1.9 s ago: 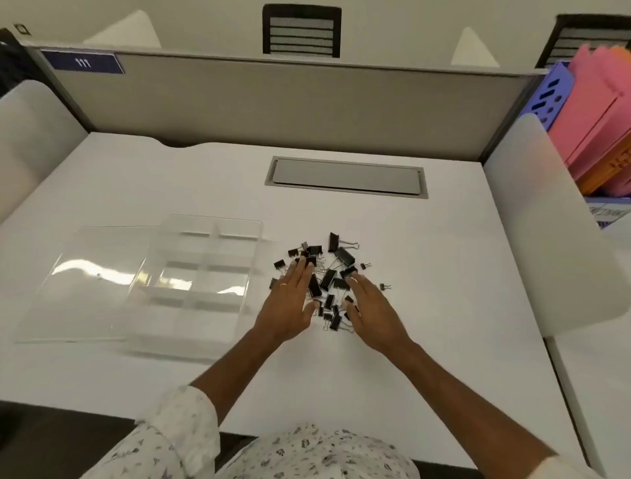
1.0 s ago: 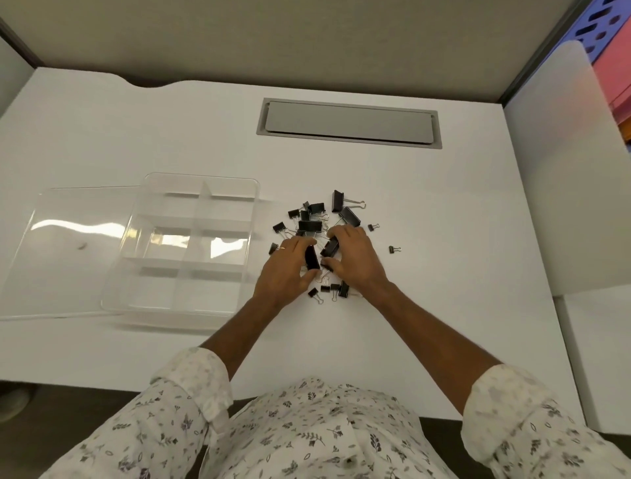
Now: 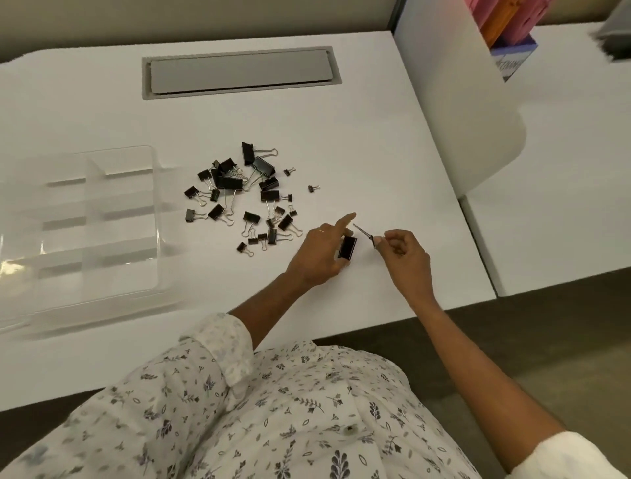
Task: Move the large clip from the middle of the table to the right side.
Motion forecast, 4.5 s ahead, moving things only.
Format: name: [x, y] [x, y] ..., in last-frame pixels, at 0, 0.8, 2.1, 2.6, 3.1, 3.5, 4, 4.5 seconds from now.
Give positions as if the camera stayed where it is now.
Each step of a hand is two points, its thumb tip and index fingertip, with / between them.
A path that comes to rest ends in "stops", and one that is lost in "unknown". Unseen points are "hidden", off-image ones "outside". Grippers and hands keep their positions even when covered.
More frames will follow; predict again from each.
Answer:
large black binder clip: [347, 247] [363, 254] stops
large black binder clip: [376, 240] [389, 231] hidden [388, 232] stops
large black binder clip: [229, 184] [229, 184] [223, 182] [263, 169] [344, 213] stops
large black binder clip: [263, 167] [263, 167] [264, 174] [349, 181] [379, 200] [374, 202] stops
left hand: [346, 263]/[352, 217] [359, 257]/[365, 242] [227, 186]/[215, 174] [268, 176]/[258, 175] [349, 208]/[337, 215] [357, 214]/[338, 211] [292, 234]/[291, 217] [258, 241]/[251, 213]
right hand: [380, 240]/[387, 237] [388, 242]/[392, 221] [272, 183]/[260, 164] [358, 194]/[351, 166] [395, 209]/[376, 184] [400, 207]/[379, 185] [340, 193]/[322, 179] [273, 165]/[242, 148]

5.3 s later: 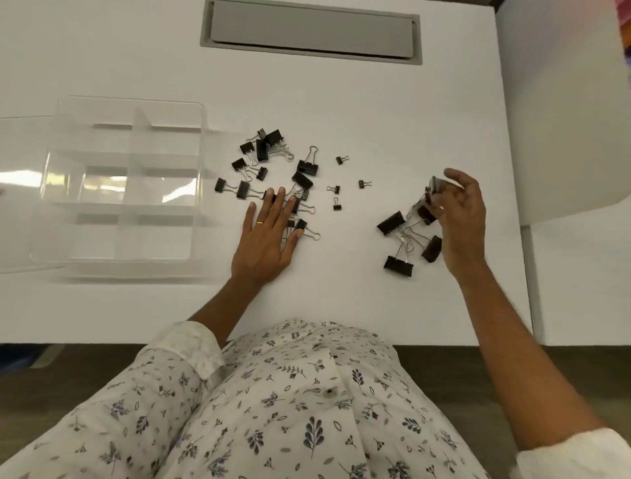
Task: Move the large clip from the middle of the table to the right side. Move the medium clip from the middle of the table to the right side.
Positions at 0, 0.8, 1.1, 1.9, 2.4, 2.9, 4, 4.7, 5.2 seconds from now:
large black binder clip: [440, 187] [430, 273] stops
medium black binder clip: [303, 180] [303, 180] [303, 180] [303, 180] [292, 184] [294, 148] [369, 137] stops
medium black binder clip: [308, 168] [308, 168] [308, 168] [308, 168] [308, 176] [359, 136] [414, 149] [402, 154] [401, 155]
medium black binder clip: [273, 137] [273, 137] [273, 137] [273, 137] [273, 137] [273, 137] [273, 137] [273, 137] [282, 147]
left hand: [294, 228]/[286, 195] [299, 237]/[287, 201] [298, 237]/[286, 202] [305, 196]/[302, 175] [300, 190]/[289, 172] [299, 147]/[292, 144] [363, 131]/[358, 138] [263, 164]/[252, 141] [269, 163]/[263, 144]
right hand: [436, 199]/[442, 178] [417, 283]/[439, 266] [424, 289]/[438, 267] [349, 203]/[323, 171] [308, 183]/[307, 169] [364, 138]/[359, 135] [423, 145]/[417, 147] [390, 148]/[390, 140] [288, 157]/[279, 143]

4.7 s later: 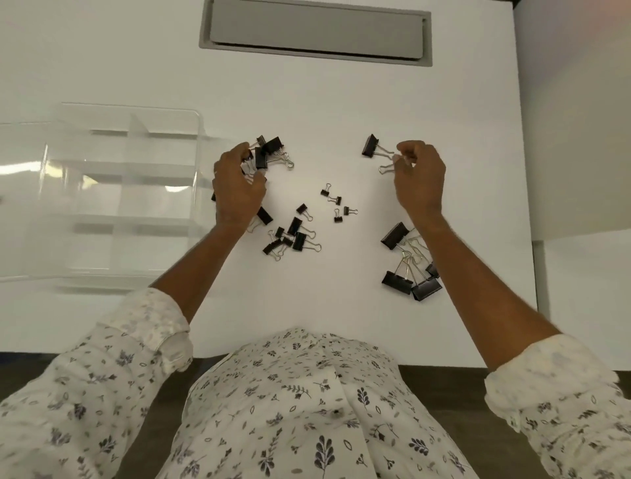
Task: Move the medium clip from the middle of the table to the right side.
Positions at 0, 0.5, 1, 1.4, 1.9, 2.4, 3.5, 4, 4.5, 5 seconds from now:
medium black binder clip: [260, 159] [267, 162] [270, 165] [323, 158] [373, 153] [365, 170] stops
medium black binder clip: [272, 146] [280, 156] [332, 162] [417, 135] [404, 127] [395, 136] stops
medium black binder clip: [300, 241] [300, 241] [300, 241] [300, 241] [300, 241] [300, 241] [300, 241] [300, 241] [305, 243] [294, 220]
medium black binder clip: [294, 227] [294, 227] [294, 227] [294, 227] [294, 227] [294, 227] [294, 227] [294, 227] [293, 228] [282, 205]
tiny black binder clip: [324, 193] [324, 193] [324, 193] [324, 193] [324, 193] [324, 193] [324, 193] [324, 193] [323, 207] [303, 225]
left hand: [260, 174]/[249, 150] [267, 172]/[261, 152] [264, 175]/[278, 154] [323, 171]/[333, 137] [370, 165]/[377, 132] [372, 180]/[368, 164] [367, 177]/[363, 163] [275, 232]/[276, 218] [295, 268]/[305, 241] [298, 244]/[302, 222]
right hand: [393, 159]/[393, 150] [286, 165]/[277, 150] [334, 170]/[334, 157] [405, 141]/[414, 133] [406, 132]/[403, 123] [408, 143]/[394, 127] [420, 177]/[405, 163] [344, 220]/[337, 215] [331, 217]/[322, 202] [345, 272]/[335, 252]

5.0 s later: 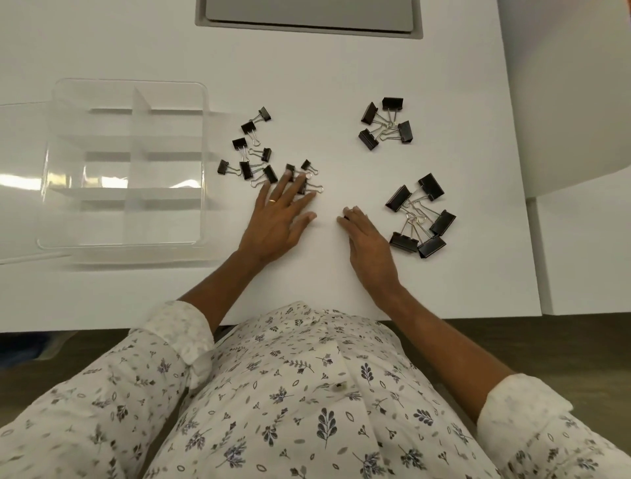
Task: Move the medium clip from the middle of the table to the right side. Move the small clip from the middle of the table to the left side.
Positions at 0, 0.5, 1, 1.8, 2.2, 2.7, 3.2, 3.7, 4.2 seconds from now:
small black binder clip: [306, 165] [305, 159] [305, 159] [305, 159] [305, 159] [305, 159] [305, 159] [314, 155] [319, 216]
small black binder clip: hidden [301, 210] [301, 210] [301, 210] [311, 214] [324, 226] stops
small black binder clip: hidden hidden [289, 201] [289, 201] [289, 201] [290, 204] [298, 212] [292, 218] [292, 218]
small black binder clip: hidden hidden hidden hidden [299, 199] [299, 199] [313, 218] [302, 223] [302, 223]
small black binder clip: hidden [299, 200] [299, 200] [299, 200] [299, 200] [299, 200] [314, 209] stops
tiny black binder clip: [316, 185] [300, 202] [284, 220] [271, 240] stops
tiny black binder clip: hidden hidden [297, 236] [287, 245] [281, 249] stops
tiny black binder clip: hidden hidden [287, 240] [263, 245] stops
left hand: [309, 210]/[310, 191] [262, 206]/[273, 191] [271, 204]/[279, 193] [261, 208]/[273, 194] [268, 208]/[273, 198] [297, 210]/[288, 192] [298, 216]/[299, 198] [296, 193]/[298, 175] [264, 191]/[261, 170]
right hand: [354, 237]/[343, 218] [299, 248]/[284, 236] [321, 252]/[310, 238] [301, 253]/[275, 236] [325, 228]/[312, 215] [319, 228]/[323, 212] [321, 227]/[318, 213] [349, 181]/[324, 152] [333, 211]/[322, 192]

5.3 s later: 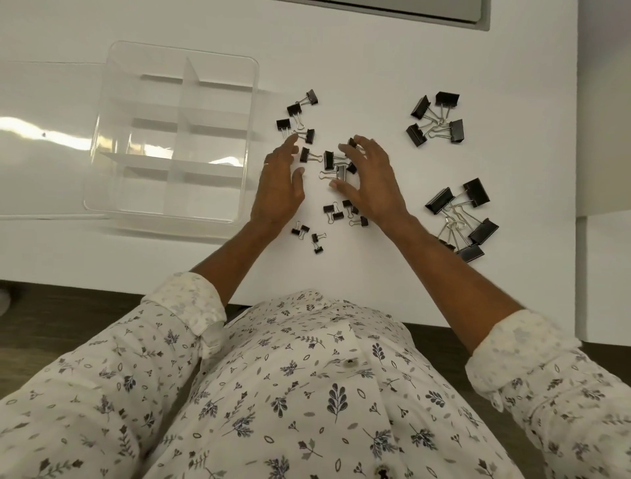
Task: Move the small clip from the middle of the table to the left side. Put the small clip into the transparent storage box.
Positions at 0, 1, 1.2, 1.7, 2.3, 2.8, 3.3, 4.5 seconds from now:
medium black binder clip: [352, 166] [383, 169] [389, 170] stops
medium black binder clip: [352, 145] [373, 141] stops
medium black binder clip: [341, 174] hidden hidden [376, 168] stops
medium black binder clip: [328, 161] hidden hidden [366, 154] stops
small black binder clip: [305, 155] [288, 145] [285, 143] [291, 137] [300, 129] stops
small black binder clip: [283, 124] [283, 124] [283, 124] [277, 109] [292, 103] stops
small black binder clip: [294, 110] [294, 110] [294, 110] [292, 114] [306, 116] stops
small black binder clip: [310, 136] [310, 136] [310, 136] [321, 131] [326, 125] stops
tiny black binder clip: [305, 228] [305, 228] [305, 228] [305, 228] [305, 228] [305, 229] [297, 236] [206, 198]
tiny black binder clip: [314, 238] [314, 238] [314, 238] [314, 238] [314, 238] [316, 237] hidden [217, 208]
left hand: [298, 171]/[292, 138] [293, 164]/[287, 132] [292, 159]/[282, 130] [284, 144]/[280, 105] [298, 150]/[299, 117] [290, 237]/[302, 219] [303, 245]/[296, 236] [177, 189]/[179, 183]
right hand: [333, 181]/[344, 152] [344, 158]/[339, 138] [330, 151]/[309, 128] [319, 143]/[303, 98] [367, 146]/[360, 126] [321, 256]/[318, 232] [328, 248]/[322, 243] [218, 196]/[210, 187]

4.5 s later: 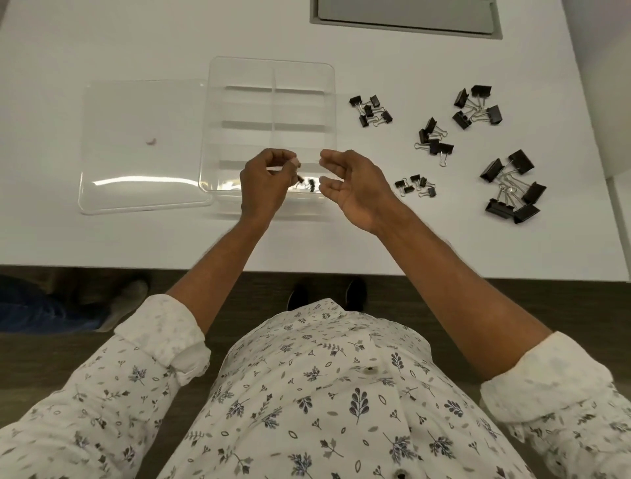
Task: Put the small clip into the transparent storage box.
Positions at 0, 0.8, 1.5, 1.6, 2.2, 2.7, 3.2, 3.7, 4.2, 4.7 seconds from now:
small black binder clip: [432, 192] [431, 198] [431, 203] [425, 202] hidden hidden [344, 139] [325, 134] [309, 129] [309, 129]
small black binder clip: [399, 184] [399, 184] [391, 190] [389, 191] [370, 197] [387, 180] [318, 126] [307, 129] [282, 137] [282, 137]
small black binder clip: [408, 190] [408, 190] [402, 194] [403, 194] [377, 198] hidden hidden hidden [294, 148] [294, 148]
left hand: [293, 162]/[290, 159] [396, 188]/[397, 177] [403, 199]/[402, 181] [402, 200]/[400, 180] [384, 205]/[384, 188] [390, 185]/[395, 170] [315, 128]/[314, 109] [293, 121]/[300, 102] [386, 147]/[393, 136] [407, 186]/[416, 179]
right hand: [335, 161]/[321, 158] [436, 188]/[433, 176] [435, 204]/[430, 193] [428, 203]/[420, 189] [411, 200]/[406, 196] [411, 201]/[404, 200] [349, 115]/[342, 121] [359, 113]/[345, 107] [437, 164]/[433, 154] [423, 195]/[425, 186]

